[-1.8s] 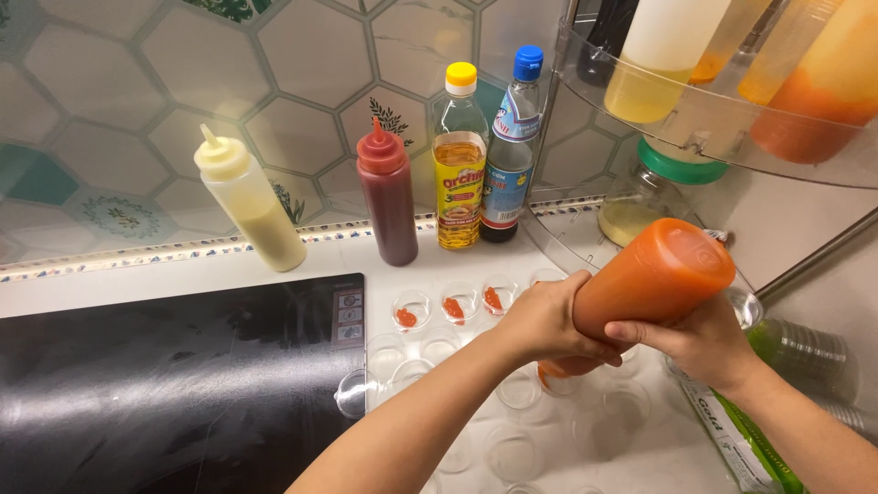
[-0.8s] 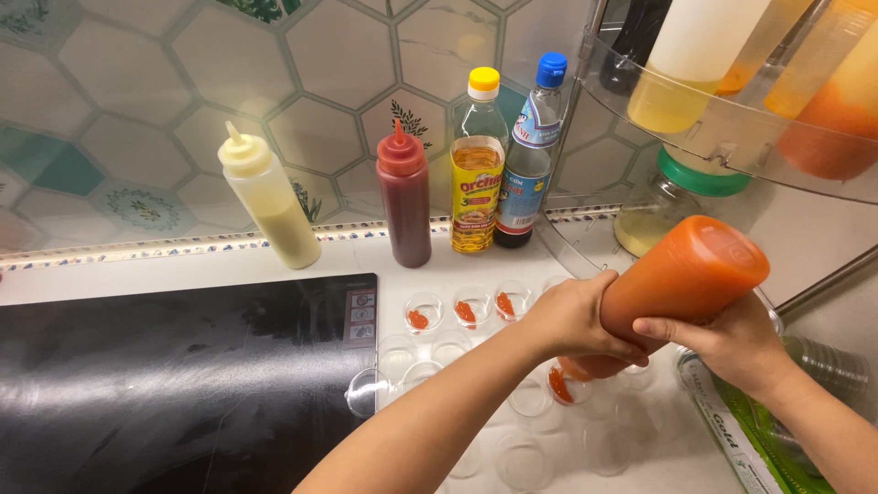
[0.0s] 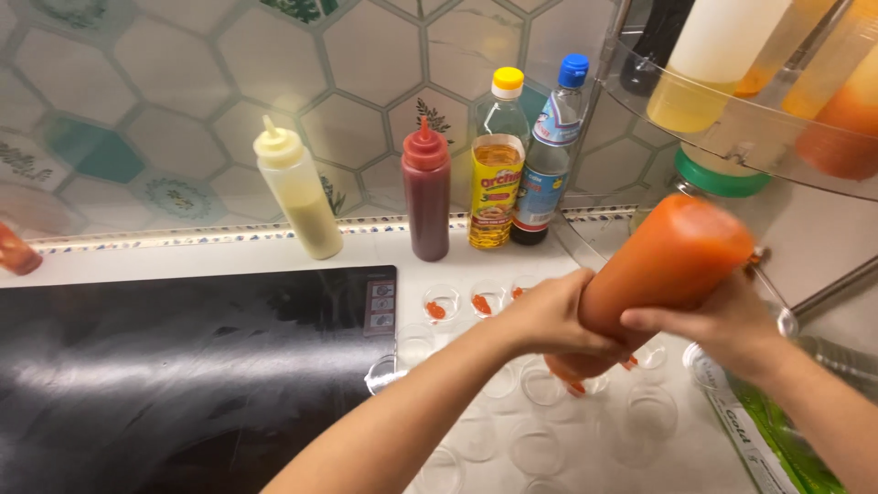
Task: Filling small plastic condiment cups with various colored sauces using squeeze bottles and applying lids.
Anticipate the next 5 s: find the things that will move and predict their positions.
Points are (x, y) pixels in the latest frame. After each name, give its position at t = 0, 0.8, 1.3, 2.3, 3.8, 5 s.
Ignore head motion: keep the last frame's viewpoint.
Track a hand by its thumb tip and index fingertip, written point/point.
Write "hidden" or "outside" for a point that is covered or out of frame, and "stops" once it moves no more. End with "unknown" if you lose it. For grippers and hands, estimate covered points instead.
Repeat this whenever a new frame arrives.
orange sauce squeeze bottle: (646, 281) (611, 305) (616, 298) (555, 279) (556, 261) (489, 283)
left hand: (616, 359)/(607, 287) (589, 372)/(588, 307) (592, 364)/(590, 302) (532, 356)/(535, 286) (541, 342)/(536, 271) (475, 354)/(473, 293)
right hand: (634, 319)/(642, 264) (599, 343)/(609, 303) (601, 334)/(613, 293) (547, 316)/(555, 265) (557, 292)/(562, 242) (486, 316)/(490, 265)

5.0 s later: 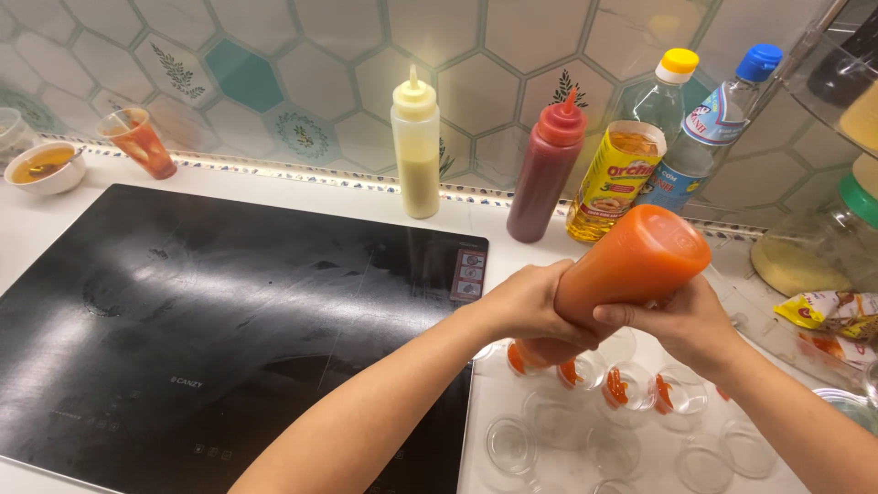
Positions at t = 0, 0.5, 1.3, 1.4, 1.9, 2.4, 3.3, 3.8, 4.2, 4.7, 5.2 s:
orange sauce squeeze bottle: (615, 280) (630, 273) (597, 379) (588, 388) (587, 390) (596, 387) (794, 445) (799, 483) (798, 493) (825, 476) outside
left hand: (587, 350)/(590, 287) (600, 346)/(602, 275) (578, 467)/(575, 355) (572, 472)/(568, 361) (568, 471)/(570, 366) (578, 464)/(578, 362) outside/(743, 411) outside/(724, 432) outside/(747, 441) outside/(745, 430) (703, 264)/(731, 225)
right hand: (606, 314)/(616, 262) (623, 305)/(636, 255) (590, 398)/(590, 332) (583, 410)/(584, 341) (584, 409)/(586, 339) (592, 406)/(589, 330) (780, 463)/(770, 380) outside/(767, 423) outside/(764, 428) (796, 491)/(790, 406) outside

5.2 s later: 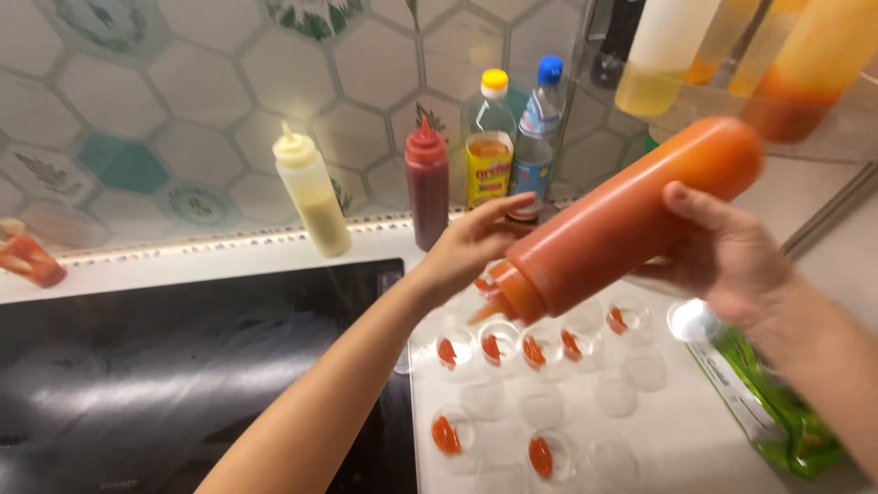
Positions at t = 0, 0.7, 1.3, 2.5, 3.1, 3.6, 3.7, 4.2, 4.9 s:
orange sauce squeeze bottle: (620, 222) (352, 231) (372, 198) (364, 195) stops
dark red sauce squeeze bottle: hidden hidden (431, 197) (451, 202) (452, 208) (453, 206) (454, 205) (453, 203) (449, 200)
left hand: (513, 233)/(535, 202) (391, 249)/(366, 218) (394, 209)/(358, 192) (470, 262)/(457, 224) (469, 267)/(455, 227) (472, 264)/(458, 221) (472, 263)/(458, 221) (472, 259)/(458, 218) (464, 257)/(453, 216)
right hand: (668, 187)/(636, 188) (440, 232)/(417, 289) (460, 192)/(415, 208) (447, 226)/(449, 195) (450, 232)/(450, 207) (453, 227)/(452, 200) (454, 227)/(452, 200) (454, 227)/(451, 201) (447, 225)/(447, 195)

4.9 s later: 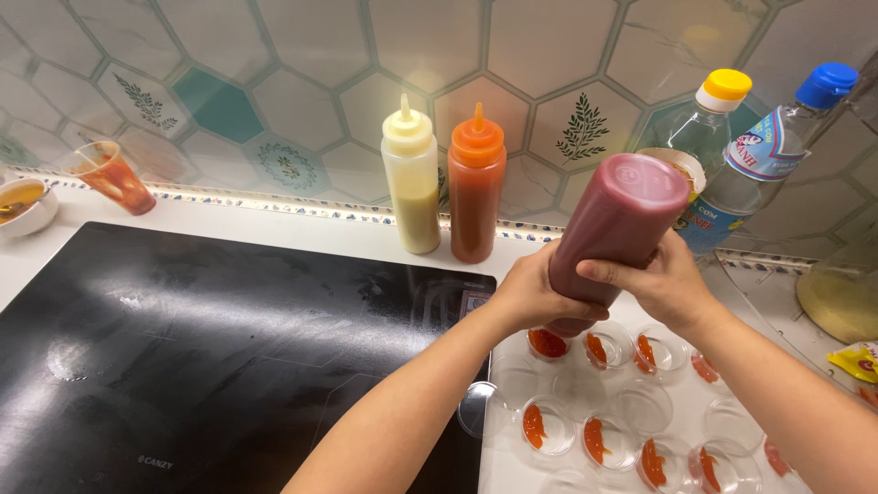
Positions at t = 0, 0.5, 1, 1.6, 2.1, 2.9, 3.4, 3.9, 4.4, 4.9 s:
dark red sauce squeeze bottle: (609, 243) (602, 240) (679, 222) (693, 267) (690, 264) (684, 250) (787, 246) (770, 264) (764, 268) (771, 259)
left hand: (599, 318)/(592, 249) (590, 316)/(583, 246) (664, 308)/(656, 229) (692, 342)/(676, 265) (686, 335)/(674, 262) (673, 325)/(664, 247) (761, 332)/(746, 248) (752, 343)/(732, 266) (757, 348)/(736, 269) (748, 336)/(729, 262)
right hand: (589, 270)/(597, 222) (581, 270)/(590, 220) (662, 239)/(662, 183) (684, 288)/(688, 231) (678, 289)/(683, 230) (669, 277)/(681, 213) (768, 279)/(773, 212) (753, 296)/(762, 232) (753, 299)/(760, 235) (754, 292)/(767, 227)

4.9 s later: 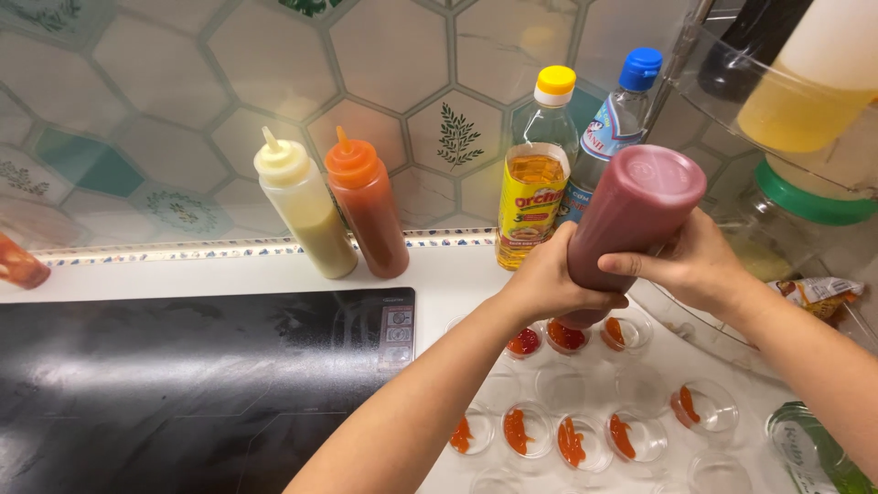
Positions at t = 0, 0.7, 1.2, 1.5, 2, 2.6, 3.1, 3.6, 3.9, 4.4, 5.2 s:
dark red sauce squeeze bottle: (624, 232) (709, 250) (710, 249) (704, 250) (695, 246) (726, 231) (810, 302) (807, 327) (816, 336) (821, 330) (867, 320)
left hand: (616, 306)/(598, 239) (708, 330)/(684, 248) (708, 327)/(687, 241) (706, 324)/(685, 246) (692, 315)/(669, 243) (710, 310)/(681, 232) (818, 401)/(792, 297) (808, 420)/(782, 325) (822, 429)/(797, 326) (821, 421)/(794, 326) (838, 429)/(793, 293)
right hand: (612, 266)/(618, 203) (696, 284)/(704, 214) (697, 284)/(704, 218) (692, 285)/(699, 218) (678, 285)/(690, 221) (705, 270)/(716, 199) (797, 340)/(807, 251) (796, 369)/(806, 286) (805, 371)/(817, 287) (802, 376)/(817, 291) (846, 371)/(859, 279)

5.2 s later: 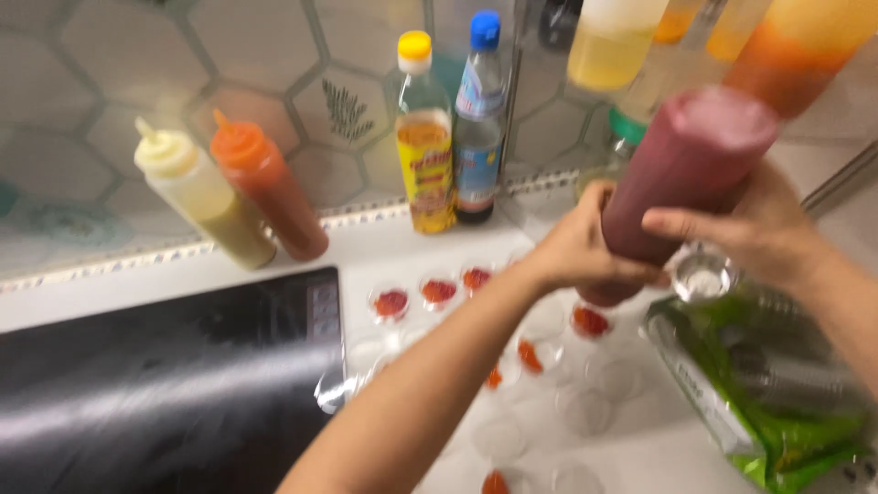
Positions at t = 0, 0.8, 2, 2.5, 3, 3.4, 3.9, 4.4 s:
dark red sauce squeeze bottle: (665, 193) (581, 253) (582, 249) (587, 225) (534, 269) (529, 265) (533, 269) (537, 261)
left hand: (656, 282)/(626, 189) (591, 329)/(574, 261) (583, 322)/(566, 253) (584, 308)/(561, 236) (541, 350)/(531, 267) (533, 344)/(520, 269) (543, 348)/(529, 268) (539, 336)/(524, 266)
right hand: (651, 233)/(656, 163) (581, 282)/(574, 212) (574, 287)/(572, 212) (585, 264)/(578, 196) (531, 290)/(525, 217) (523, 295)/(518, 225) stops

